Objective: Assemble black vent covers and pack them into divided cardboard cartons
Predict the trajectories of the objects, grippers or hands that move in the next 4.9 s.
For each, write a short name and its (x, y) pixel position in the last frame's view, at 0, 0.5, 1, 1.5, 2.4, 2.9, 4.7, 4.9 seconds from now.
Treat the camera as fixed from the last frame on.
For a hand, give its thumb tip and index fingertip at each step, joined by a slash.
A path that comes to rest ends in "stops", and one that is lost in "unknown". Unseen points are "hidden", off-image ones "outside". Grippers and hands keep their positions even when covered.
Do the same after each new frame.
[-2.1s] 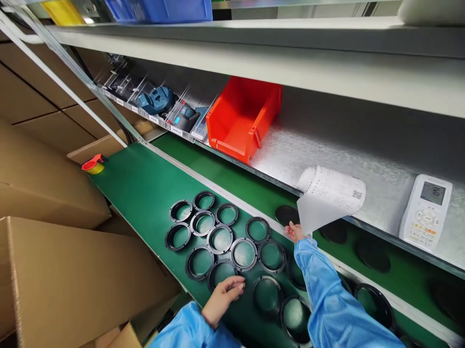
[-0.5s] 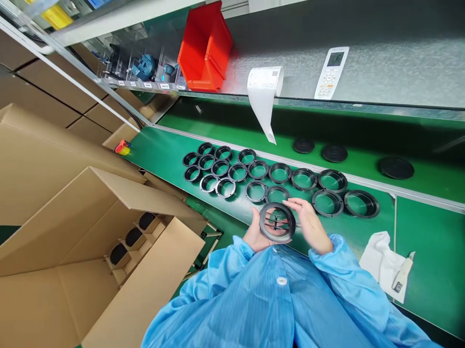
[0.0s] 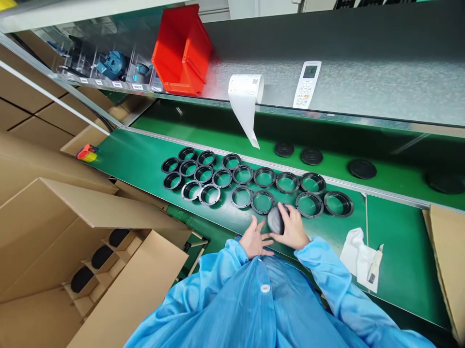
black round vent cover: (276, 220) (279, 222) (286, 222) stops
black round vent cover: (284, 150) (284, 150) (284, 150) (277, 148) (259, 214) (264, 215) (263, 204) (263, 204)
black round vent cover: (311, 157) (311, 157) (311, 157) (311, 157) (311, 157) (311, 157) (281, 152) (250, 192)
left hand: (253, 215)/(270, 223) (242, 225)/(250, 229) (231, 221)/(237, 224) (219, 211)/(220, 212) (240, 202)/(257, 199) (243, 201)/(266, 204) (236, 209)/(238, 210) (230, 190)/(242, 188)
right hand: (272, 236)/(278, 205) (275, 226)/(284, 206) (281, 174)/(284, 170) (272, 148)/(272, 151) (264, 208)/(257, 204) (281, 199)/(266, 201) (280, 152)/(287, 158) (259, 187)/(265, 194)

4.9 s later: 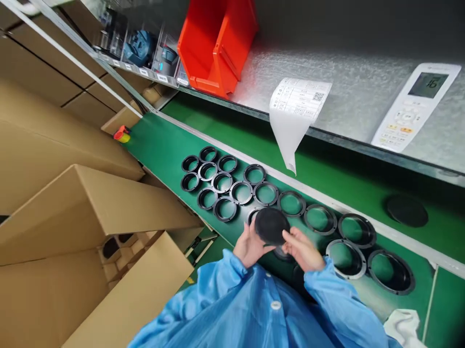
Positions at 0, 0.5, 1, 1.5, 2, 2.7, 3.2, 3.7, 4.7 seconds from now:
black round vent cover: (272, 226) (265, 270) (253, 267) (244, 251) (245, 254) (243, 248) (245, 247) (252, 224) (255, 224)
black round vent cover: (406, 211) (406, 211) (406, 211) (406, 211) (406, 211) (406, 211) (406, 211) (406, 211) (339, 184)
left hand: (248, 224)/(262, 218) (242, 245)/(268, 242) (237, 245)/(261, 247) (226, 231)/(251, 238) (225, 227)/(252, 229) (231, 227)/(254, 236) (231, 225)/(253, 232) (226, 236)/(233, 240) (242, 235)/(242, 233)
right hand: (285, 229)/(290, 235) (276, 268)/(266, 261) (255, 295)/(250, 267) (249, 253)/(245, 240) (255, 240)/(244, 244) (244, 257)/(241, 234) (241, 262)/(243, 226) (245, 231)/(250, 211) (341, 186)/(342, 193)

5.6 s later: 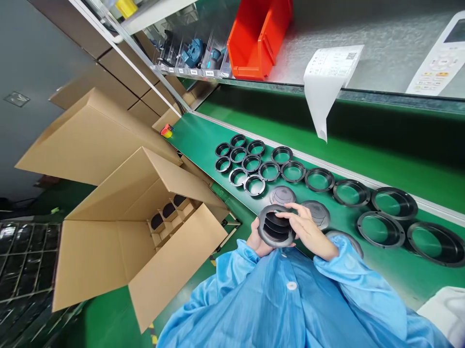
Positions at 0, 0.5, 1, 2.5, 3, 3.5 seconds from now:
black round vent cover: (283, 197) (283, 197) (283, 197) (278, 199) (243, 214) (207, 229)
black round vent cover: (277, 226) (283, 241) (270, 228) (253, 197) (247, 206) (164, 228)
left hand: (259, 217)/(280, 213) (267, 228)/(287, 221) (253, 214)/(284, 219) (259, 212)/(256, 193) (264, 221)/(252, 194) (176, 232)/(159, 224)
right hand: (289, 218)/(277, 215) (293, 230)/(281, 231) (292, 218)/(275, 217) (263, 201)/(267, 185) unknown

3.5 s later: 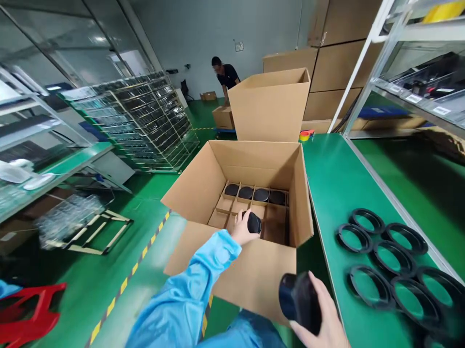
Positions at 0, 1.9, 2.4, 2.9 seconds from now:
black round vent cover: hidden hidden outside (255, 242)
black round vent cover: outside outside outside (235, 208)
black round vent cover: (299, 300) (275, 214) stops
black round vent cover: (254, 223) (260, 207) stops
left hand: (257, 237)/(251, 211) outside outside (240, 224)/(238, 200)
right hand: (299, 310)/(315, 273) outside outside (263, 263)/(276, 235)

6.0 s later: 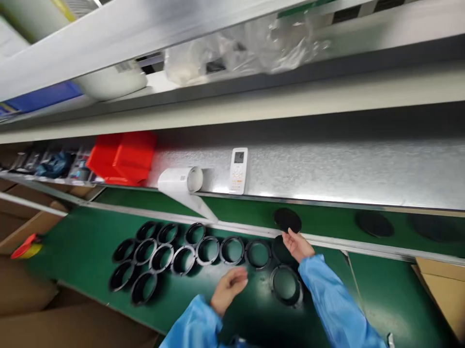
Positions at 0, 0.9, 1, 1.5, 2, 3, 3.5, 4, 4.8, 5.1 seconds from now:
black round vent cover: (288, 220) outside outside outside outside (219, 289) (224, 285) (222, 286) (217, 302) (215, 310)
black round vent cover: (374, 224) (374, 224) (374, 224) (374, 224) (374, 224) (374, 224) (374, 224) (344, 217) (208, 343) outside
left hand: (247, 283)/(247, 269) (190, 332)/(223, 325) (187, 340)/(225, 332) outside/(235, 342) (203, 331)/(221, 335) (191, 324)/(196, 322) (221, 320)/(225, 298) (220, 301)/(217, 289) outside/(198, 318) outside/(212, 339)
right hand: (287, 229)/(288, 232) outside/(215, 329) outside/(213, 340) outside outside/(214, 323) (210, 295)/(216, 268) (306, 227)/(305, 224) (335, 214)/(333, 217) outside/(208, 335) outside

